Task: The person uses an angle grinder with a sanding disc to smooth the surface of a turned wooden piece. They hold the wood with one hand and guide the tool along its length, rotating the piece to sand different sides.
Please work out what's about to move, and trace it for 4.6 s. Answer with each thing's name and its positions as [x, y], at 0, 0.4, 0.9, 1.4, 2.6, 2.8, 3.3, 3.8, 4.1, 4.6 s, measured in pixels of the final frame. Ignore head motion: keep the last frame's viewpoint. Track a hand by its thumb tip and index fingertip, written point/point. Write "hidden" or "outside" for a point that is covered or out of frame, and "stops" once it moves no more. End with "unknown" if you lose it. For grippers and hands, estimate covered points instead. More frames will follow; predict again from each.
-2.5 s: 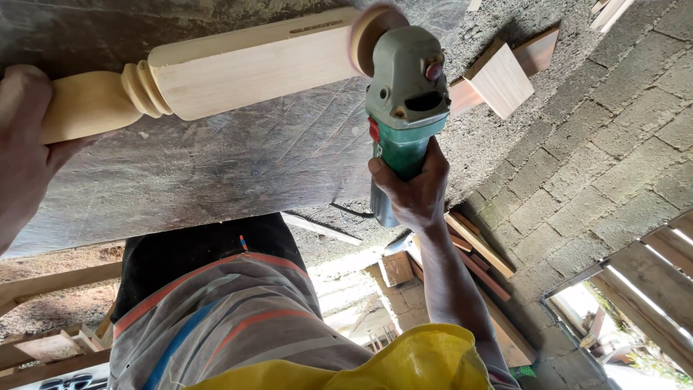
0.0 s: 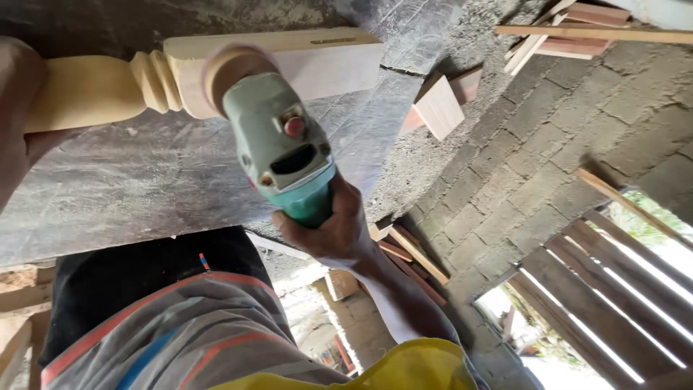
green angle grinder with sanding disc: [287, 163] [333, 161] [328, 153] [281, 162] [337, 147] [355, 142] [379, 139] [344, 153] [313, 158] [267, 170]
turned wooden table leg: [152, 82] [146, 92] [151, 92] [147, 91] [137, 91] [132, 92] [130, 90] [148, 87] [139, 88] [137, 91]
left hand: [37, 89]/[43, 77] [72, 123]/[28, 99] [91, 124]/[1, 85] [68, 102]/[2, 88] [71, 126]/[0, 82] [68, 128]/outside [74, 126]/outside [71, 116]/[4, 80] [71, 109]/[4, 78] [67, 116]/[6, 79]
right hand: [276, 216]/[292, 174] [316, 210]/[328, 176] [305, 203]/[323, 163] [264, 219]/[284, 192] [320, 197]/[334, 164] [334, 189]/[348, 163] [353, 185]/[369, 152] [316, 201]/[337, 159] [287, 208]/[306, 170] [253, 224]/[273, 197]

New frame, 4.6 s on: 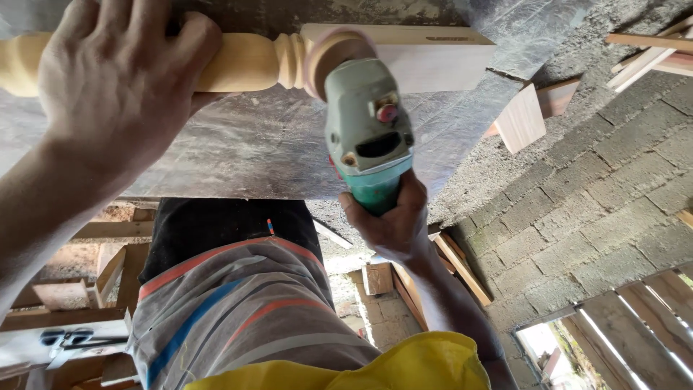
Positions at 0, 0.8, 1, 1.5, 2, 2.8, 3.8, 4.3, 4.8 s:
green angle grinder with sanding disc: [368, 149] [403, 150] [420, 146] [384, 149] [319, 192] [474, 300] outside outside [373, 386]
turned wooden table leg: [276, 62] [279, 61] [277, 61] [284, 64] [275, 61] [156, 310] [118, 359] outside outside
left hand: [220, 76]/[192, 38] [217, 88]/[182, 43] [231, 82]/[178, 45] [230, 86]/[186, 44] [221, 80]/[172, 38] [198, 352]/[164, 338] [157, 364]/[147, 379] outside outside
right hand: [346, 196]/[367, 176] [377, 196]/[400, 173] [387, 190]/[408, 168] [360, 196]/[382, 170] [328, 245]/[345, 202] [450, 313]/[457, 296] outside/[273, 374] outside outside/[363, 369]

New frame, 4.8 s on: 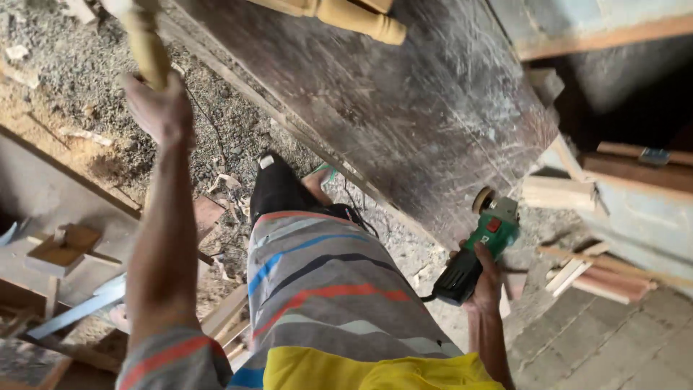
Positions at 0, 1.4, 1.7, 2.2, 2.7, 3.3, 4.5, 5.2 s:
green angle grinder with sanding disc: [481, 247] [486, 334] [504, 328] [504, 261] [497, 214] [489, 190] [488, 188] [496, 211]
turned wooden table leg: hidden [400, 30] [423, 130] [451, 138] stops
left hand: [173, 83]/[154, 77] [467, 78]/[470, 67] [463, 166]/[477, 150] [504, 182]/[509, 156] [507, 224]/[489, 216] [507, 198]/[482, 191] [503, 200]/[482, 189] [512, 226]/[493, 212]
right hand: [479, 246]/[471, 243] [485, 323]/[473, 319] [504, 320]/[492, 315] [482, 259]/[487, 263] [479, 219]/[487, 222] [475, 199]/[486, 199] [481, 198]/[487, 198] [487, 222]/[492, 226]

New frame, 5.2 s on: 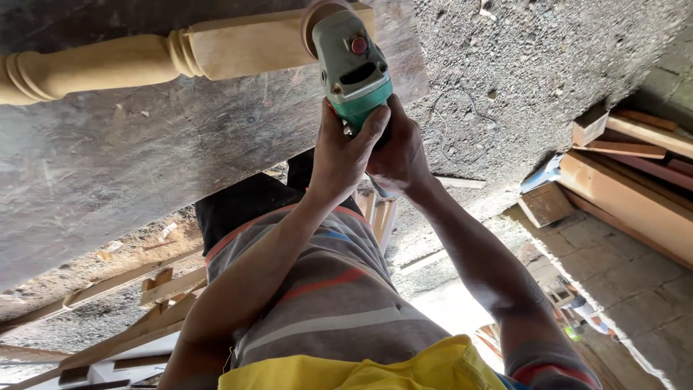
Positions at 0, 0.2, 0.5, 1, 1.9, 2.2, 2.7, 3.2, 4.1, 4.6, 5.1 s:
green angle grinder with sanding disc: [355, 89] [369, 87] [383, 90] [343, 101] [246, 111] [247, 113] [300, 109] [355, 100] [301, 104] [245, 111] [291, 99]
left hand: [389, 112]/[356, 88] [400, 111]/[368, 89] [410, 115]/[380, 96] [367, 124]/[340, 109] [271, 129]/[254, 109] [275, 132]/[257, 112] [333, 126]/[306, 107] [386, 121]/[356, 102] [328, 127]/[304, 111] [275, 131]/[251, 108] [325, 122]/[291, 96]
right hand: [359, 128]/[375, 114] [369, 126]/[385, 113] [376, 131]/[392, 118] [332, 145]/[346, 127] [253, 153]/[260, 126] [252, 151]/[258, 121] [294, 142]/[304, 107] [342, 130]/[358, 96] [286, 152]/[294, 113] [274, 156]/[271, 123] [302, 143]/[305, 116]

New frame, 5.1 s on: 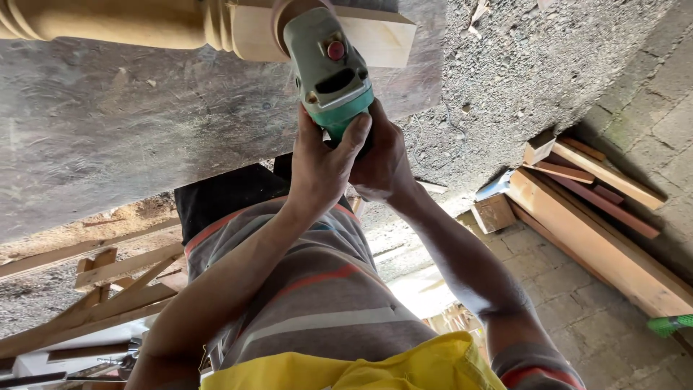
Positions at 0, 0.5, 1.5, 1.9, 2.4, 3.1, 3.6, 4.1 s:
green angle grinder with sanding disc: [332, 92] [377, 96] [429, 111] [399, 110] [351, 102] [289, 97] [349, 103] [392, 107]
left hand: [367, 122]/[329, 88] [406, 124]/[370, 99] [445, 138]/[407, 119] [421, 136]/[381, 116] [373, 128]/[338, 108] [323, 126]/[289, 96] [380, 129]/[343, 103] [420, 133]/[381, 110]
right hand: [337, 139]/[344, 112] [379, 127]/[386, 114] [400, 148]/[412, 127] [367, 158]/[378, 131] [328, 162]/[340, 129] [299, 156]/[314, 117] [341, 151]/[362, 124] [374, 147]/[399, 125]

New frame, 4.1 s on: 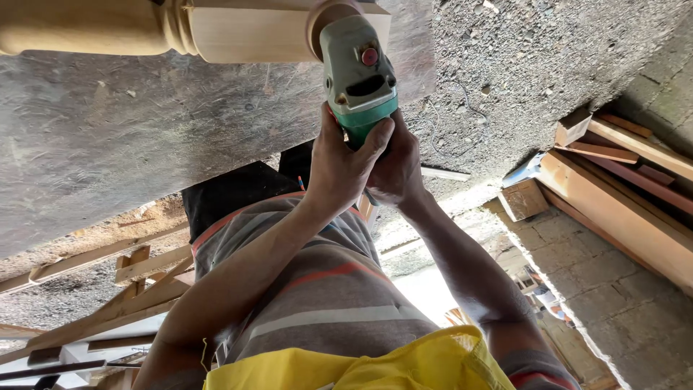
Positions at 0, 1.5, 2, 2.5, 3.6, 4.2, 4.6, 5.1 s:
green angle grinder with sanding disc: [361, 97] [476, 142] [408, 128] [345, 59] [163, 50] [232, 43] [302, 35] [357, 26]
turned wooden table leg: [177, 27] [202, 30] [116, 54] hidden outside stops
left hand: [389, 124]/[352, 102] [296, 72]/outside [164, 53]/[125, 9] unknown
right hand: [345, 142]/[370, 117] [441, 169]/[459, 166] [378, 167]/[400, 156] [314, 112]/[335, 81] [197, 100]/[214, 80] [245, 97]/[265, 77] [296, 87]/[317, 67] [333, 87]/[356, 67]

